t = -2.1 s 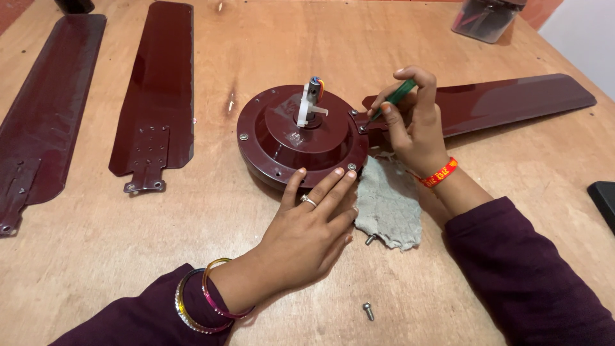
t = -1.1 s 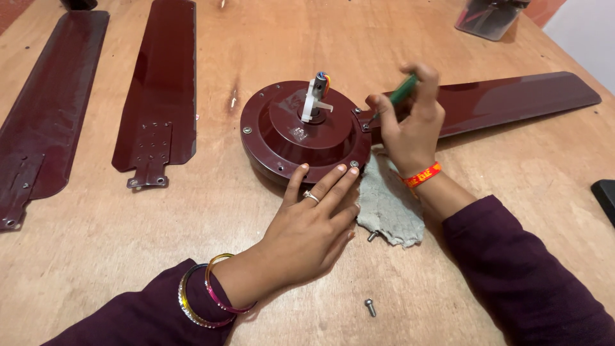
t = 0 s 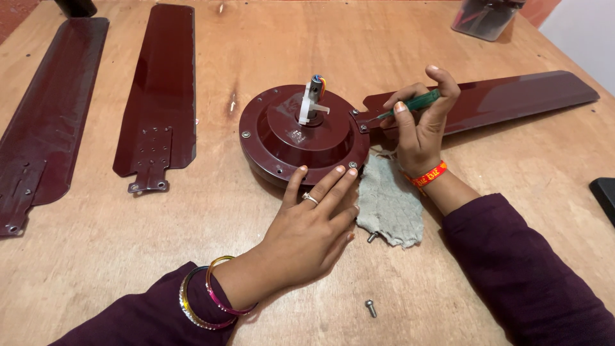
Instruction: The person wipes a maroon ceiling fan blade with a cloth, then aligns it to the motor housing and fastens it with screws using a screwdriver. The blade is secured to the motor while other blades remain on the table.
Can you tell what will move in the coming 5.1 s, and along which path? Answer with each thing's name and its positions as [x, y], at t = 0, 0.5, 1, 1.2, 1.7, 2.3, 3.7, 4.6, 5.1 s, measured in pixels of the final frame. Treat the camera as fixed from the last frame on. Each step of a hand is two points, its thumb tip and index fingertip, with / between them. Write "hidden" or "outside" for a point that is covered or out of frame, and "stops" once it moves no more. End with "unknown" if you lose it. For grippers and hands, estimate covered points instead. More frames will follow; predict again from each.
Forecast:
green-handled screwdriver: [408, 106] [407, 105] [402, 100] [398, 95] [396, 86] [386, 88] [385, 87] [387, 90] [382, 79]
right hand: [398, 103]/[426, 75] [398, 104]/[423, 75] [391, 100]/[421, 65] [383, 96]/[409, 62] [387, 96]/[398, 61] [381, 95]/[392, 58] [378, 90]/[387, 54] [376, 90]/[393, 58] [372, 79]/[393, 42]

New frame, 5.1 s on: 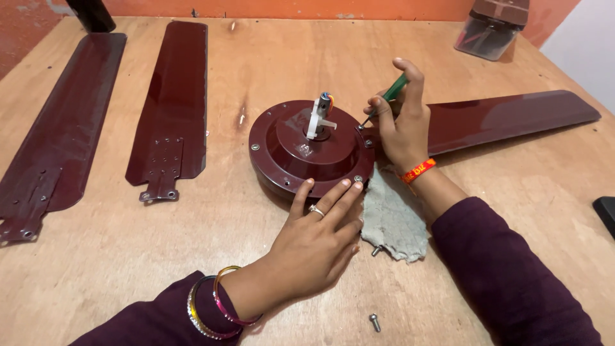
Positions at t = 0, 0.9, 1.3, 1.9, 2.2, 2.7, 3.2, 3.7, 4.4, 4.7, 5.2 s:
right hand: [379, 96]/[399, 62] [381, 102]/[408, 65] [376, 101]/[406, 68] [379, 100]/[396, 71] [378, 97]/[398, 66] [374, 98]/[387, 61] [374, 96]/[394, 63] [376, 98]/[406, 64] [363, 102]/[386, 70] [376, 99]/[407, 64] [385, 98]/[418, 70]

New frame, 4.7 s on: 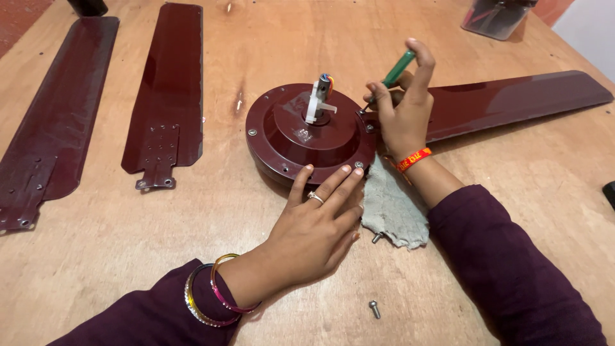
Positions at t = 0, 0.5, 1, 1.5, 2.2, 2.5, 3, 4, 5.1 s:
green-handled screwdriver: [390, 78] [399, 81] [399, 80] [400, 80] [395, 79] [394, 80] [401, 86] [403, 82] [405, 90]
right hand: [377, 80]/[410, 42] [386, 79]/[422, 48] [385, 79]/[421, 47] [386, 80]/[421, 48] [387, 81]/[416, 48] [388, 80]/[412, 49] [389, 81]/[425, 58] [403, 83]/[430, 44] [397, 81]/[425, 63]

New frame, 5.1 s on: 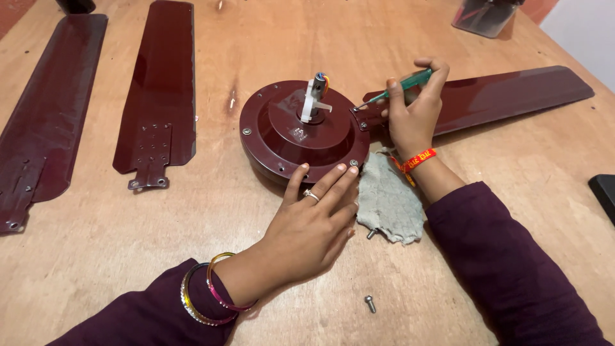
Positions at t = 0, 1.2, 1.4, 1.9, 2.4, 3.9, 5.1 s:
green-handled screwdriver: [399, 87] [385, 84] [389, 83] [397, 85] [395, 84] [377, 67] [384, 74]
right hand: [391, 79]/[418, 61] [387, 79]/[406, 52] [391, 78]/[410, 50] [399, 78]/[425, 50] [395, 79]/[417, 51] [373, 63]/[383, 37] [377, 80]/[397, 38]

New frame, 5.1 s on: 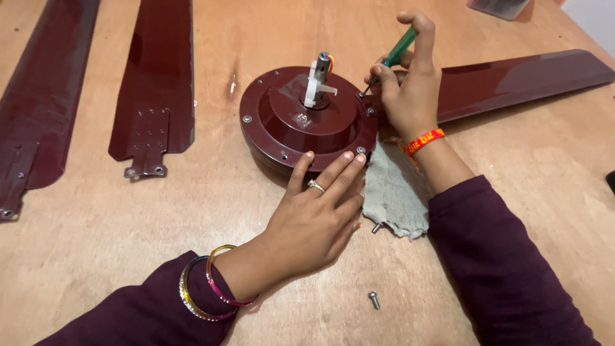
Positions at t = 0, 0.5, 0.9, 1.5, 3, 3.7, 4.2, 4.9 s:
green-handled screwdriver: [390, 60] [397, 61] [397, 64] [397, 62] [381, 51] [389, 55] [405, 63] [395, 63]
right hand: [382, 66]/[405, 21] [386, 65]/[423, 21] [386, 65]/[430, 18] [387, 65]/[421, 21] [374, 62]/[390, 8] [376, 61]/[408, 11] [391, 63]/[433, 25] [381, 64]/[420, 21]

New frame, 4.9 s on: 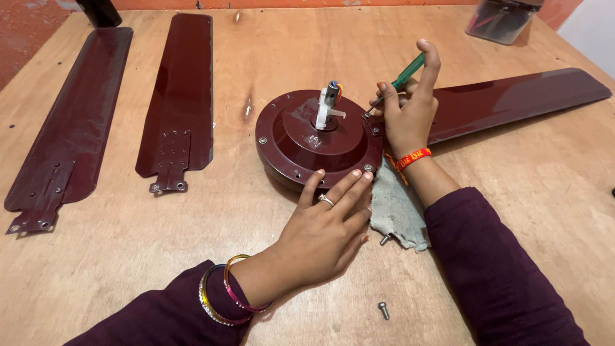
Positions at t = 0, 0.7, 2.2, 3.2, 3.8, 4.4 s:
green-handled screwdriver: [399, 82] [398, 85] [385, 75] [404, 82] [394, 84] [387, 80]
right hand: [386, 83]/[422, 44] [385, 85]/[425, 45] [380, 71]/[389, 35] [403, 74]/[425, 50] [392, 85]/[407, 53] [380, 83]/[396, 43]

